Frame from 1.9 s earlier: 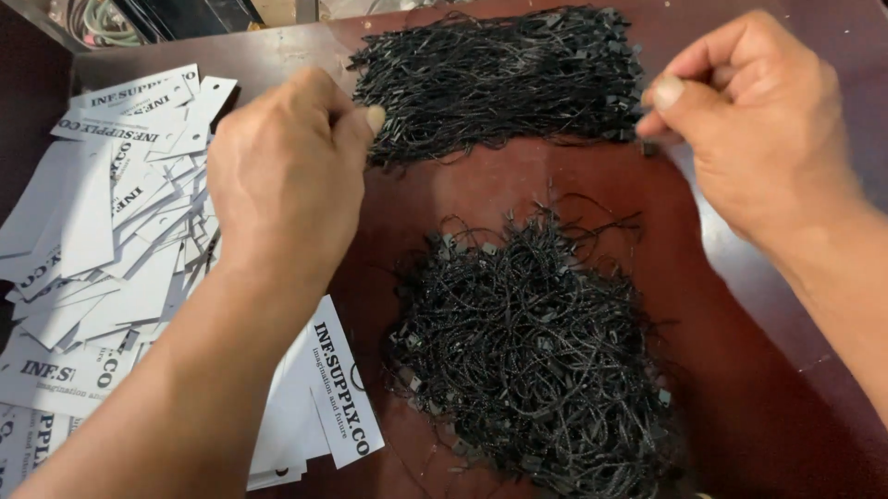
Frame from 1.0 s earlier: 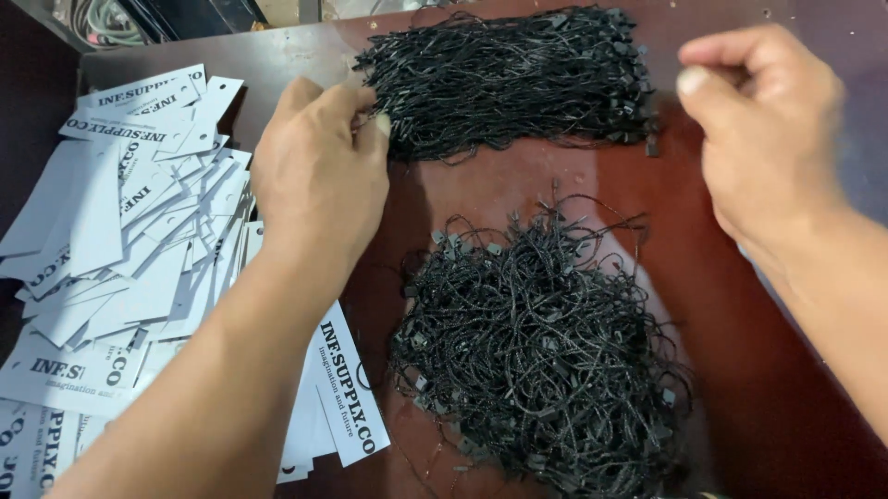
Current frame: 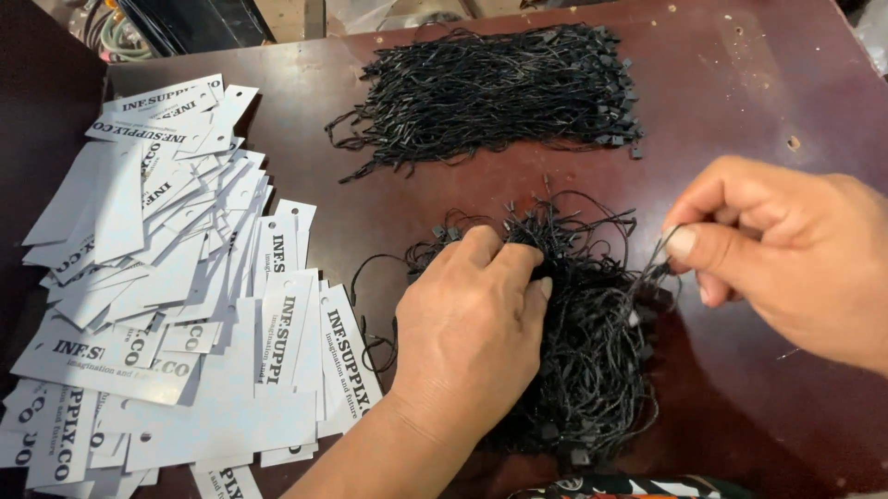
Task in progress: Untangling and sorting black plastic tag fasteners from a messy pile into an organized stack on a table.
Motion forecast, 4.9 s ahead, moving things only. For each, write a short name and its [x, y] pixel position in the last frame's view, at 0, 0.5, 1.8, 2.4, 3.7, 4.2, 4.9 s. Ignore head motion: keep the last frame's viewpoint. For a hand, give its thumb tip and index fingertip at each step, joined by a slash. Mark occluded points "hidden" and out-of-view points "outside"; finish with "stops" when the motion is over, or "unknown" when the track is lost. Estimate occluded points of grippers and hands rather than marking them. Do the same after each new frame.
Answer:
black string tag fastener: [649, 266] [694, 289] [691, 238] [647, 205] [568, 212] [600, 260] [520, 119]
left hand: [539, 280]/[532, 273] [659, 386]/[616, 275] [608, 298]/[591, 243] [628, 237]/[622, 264] [475, 251]/[493, 260] [564, 233]/[561, 249] [393, 121]/[401, 121]
right hand: [671, 244]/[667, 244] [725, 269]/[713, 279] [755, 139]/[762, 114] [674, 186]/[678, 178] [668, 190]/[664, 180] [561, 289]/[536, 204] [642, 102]/[633, 87]

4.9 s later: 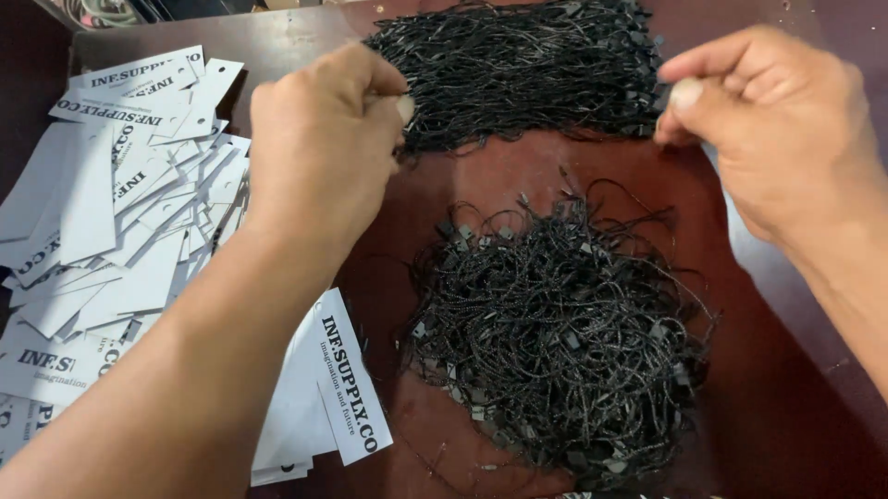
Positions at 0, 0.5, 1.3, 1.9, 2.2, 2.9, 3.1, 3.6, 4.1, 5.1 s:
black string tag fastener: [538, 103] [536, 80] hidden hidden hidden hidden hidden hidden hidden hidden
left hand: [395, 103]/[404, 103] [390, 97]/[398, 105] [388, 95]/[388, 85] [496, 229]/[503, 217] [467, 226]/[475, 217] [465, 229]/[449, 251] [458, 228]/[458, 225] [460, 236]/[446, 237] [454, 232]/[447, 245] [445, 349]/[427, 350]
right hand: [676, 85]/[667, 68] [674, 52]/[675, 46] [699, 72]/[696, 43] [582, 231]/[559, 217] [505, 252]/[519, 243] [542, 262]/[547, 262] [588, 228]/[591, 227] [620, 254]/[631, 243] [661, 252]/[674, 259] [650, 255]/[639, 255]

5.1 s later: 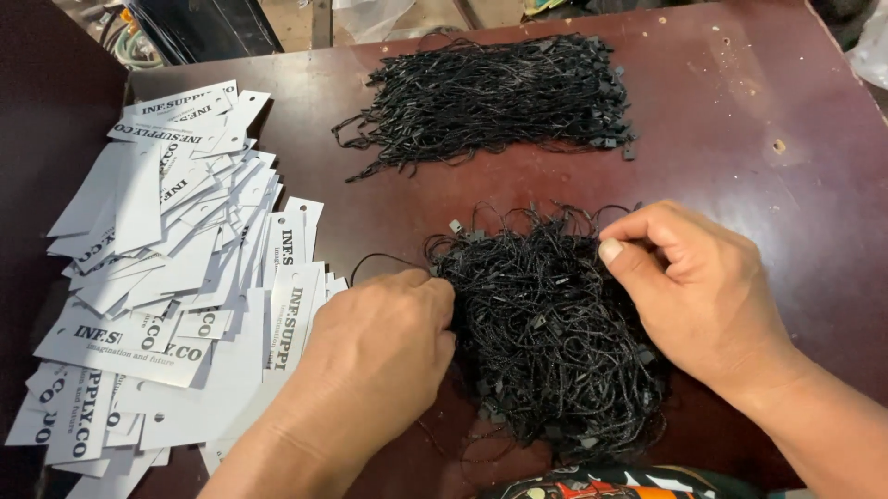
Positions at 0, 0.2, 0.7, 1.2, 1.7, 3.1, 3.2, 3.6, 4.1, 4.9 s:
black string tag fastener: hidden hidden [499, 277] [500, 281] [499, 283] [560, 245] [552, 222] [488, 152] [513, 102] hidden
left hand: [439, 333]/[423, 334] [452, 330]/[435, 326] [497, 286]/[478, 303] [486, 267]/[487, 289] [477, 268]/[474, 274] [555, 265]/[534, 290] [517, 237]/[509, 270] [355, 153]/[384, 172] [391, 114]/[401, 124] [383, 168]/[392, 165]
right hand: [615, 246]/[606, 248] [607, 236]/[599, 237] [499, 278]/[489, 269] [516, 256]/[524, 266] [515, 284]/[522, 288] [586, 203]/[573, 207] [598, 197]/[587, 203] [621, 148]/[611, 137] [629, 84]/[635, 77] [644, 96]/[644, 72]

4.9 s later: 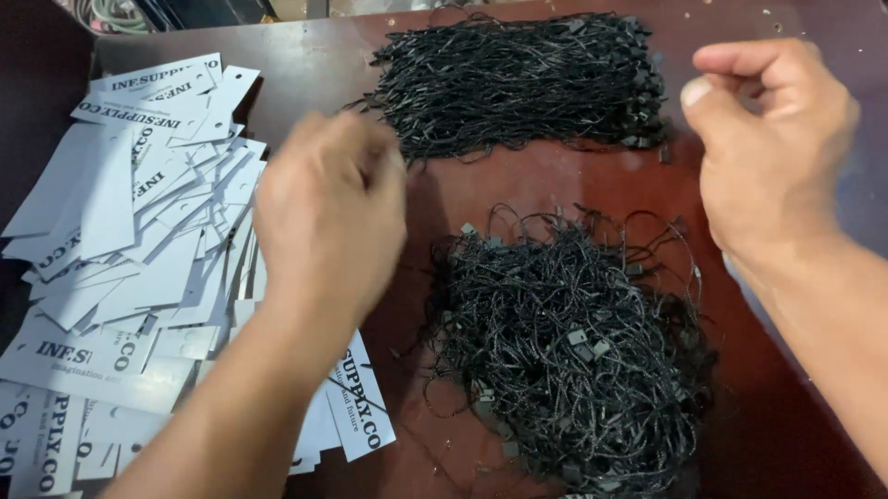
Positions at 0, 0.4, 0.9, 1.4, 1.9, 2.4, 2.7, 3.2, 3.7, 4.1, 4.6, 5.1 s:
black string tag fastener: hidden hidden [486, 283] [522, 237] [520, 239] [522, 254] [500, 248] [514, 268] [516, 214] [603, 202] [559, 157] [570, 109]
left hand: [388, 167]/[398, 163] [541, 450]/[491, 427] [476, 283]/[483, 272] [512, 212]/[507, 200] [503, 217]/[495, 182] [510, 208]/[484, 146] [432, 249]/[453, 229] [464, 300]/[521, 231] [445, 170]/[476, 112] [557, 259]/[566, 264] [421, 189]/[417, 229] [429, 135]/[424, 164]
right hand: [687, 92]/[690, 64] [567, 246]/[553, 239] [569, 243]/[556, 230] [515, 280]/[526, 227] [537, 250]/[529, 224] [552, 266]/[523, 244] [553, 236]/[553, 249] [546, 293]/[511, 207] [554, 252]/[538, 284] [635, 133]/[624, 122] [702, 113]/[699, 106] [714, 86]/[712, 65]

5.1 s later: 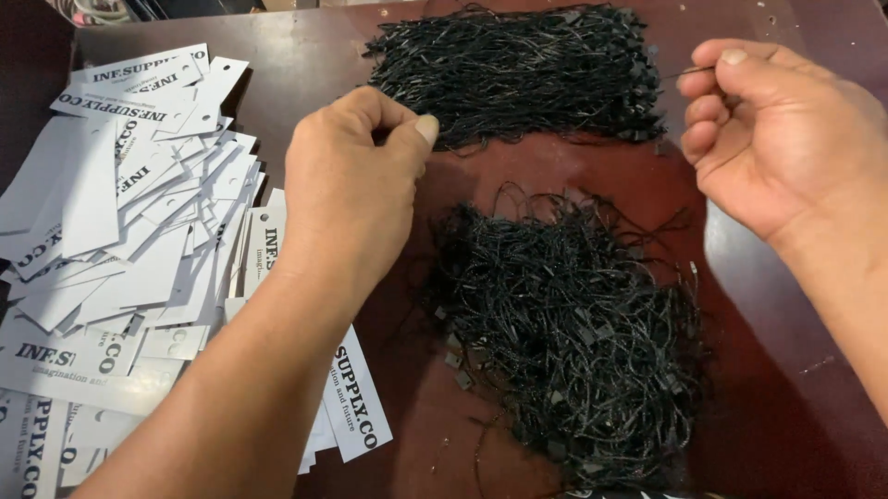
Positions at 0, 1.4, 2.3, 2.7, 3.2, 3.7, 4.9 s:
black string tag fastener: hidden hidden [579, 216] [584, 201] [575, 189] [560, 207] [539, 64]
left hand: [425, 124]/[420, 154] [449, 297]/[434, 285] [551, 206]/[558, 202] [582, 208]/[574, 204] [504, 204]/[487, 237] [496, 229]/[497, 274] [389, 57]/[387, 96]
right hand: [714, 74]/[712, 53] [549, 231]/[530, 220] [568, 245]/[555, 211] [566, 220]/[575, 218] [648, 160]/[660, 167] [619, 187]/[629, 182] [684, 55]/[679, 58]

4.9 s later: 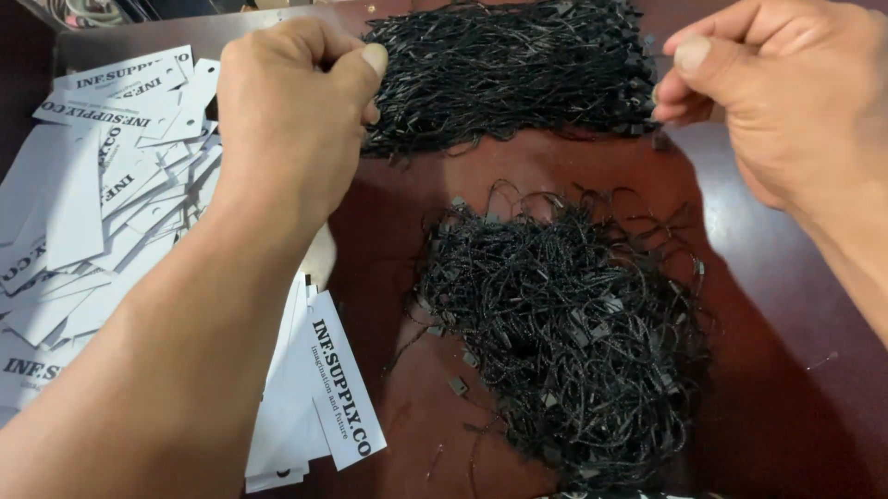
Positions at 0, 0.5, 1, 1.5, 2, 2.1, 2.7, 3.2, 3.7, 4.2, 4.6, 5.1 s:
black string tag fastener: hidden hidden hidden [620, 251] [607, 220] [610, 210] [633, 225] [554, 167] [525, 60] hidden hidden hidden
black string tag fastener: hidden hidden hidden hidden hidden hidden hidden hidden hidden hidden [588, 285] [641, 266]
left hand: [371, 53]/[370, 93] [391, 87]/[396, 102] [386, 79]/[393, 84] [492, 168]/[496, 151] [614, 257]/[626, 151] [603, 278]/[625, 146] [653, 252]/[658, 177] [436, 184]/[471, 203] [375, 79]/[386, 93] [381, 85]/[369, 53] [539, 256]/[548, 245] [532, 255]/[544, 244]
right hand: [680, 42]/[674, 45] [653, 56]/[650, 46] [663, 58]/[658, 30] [638, 253]/[655, 253] [604, 206]/[631, 201] [605, 226]/[642, 201] [614, 187]/[622, 181] [659, 163]/[668, 167] [679, 45]/[674, 39] [688, 80]/[672, 58] [607, 293]/[601, 292] [707, 258]/[656, 265]

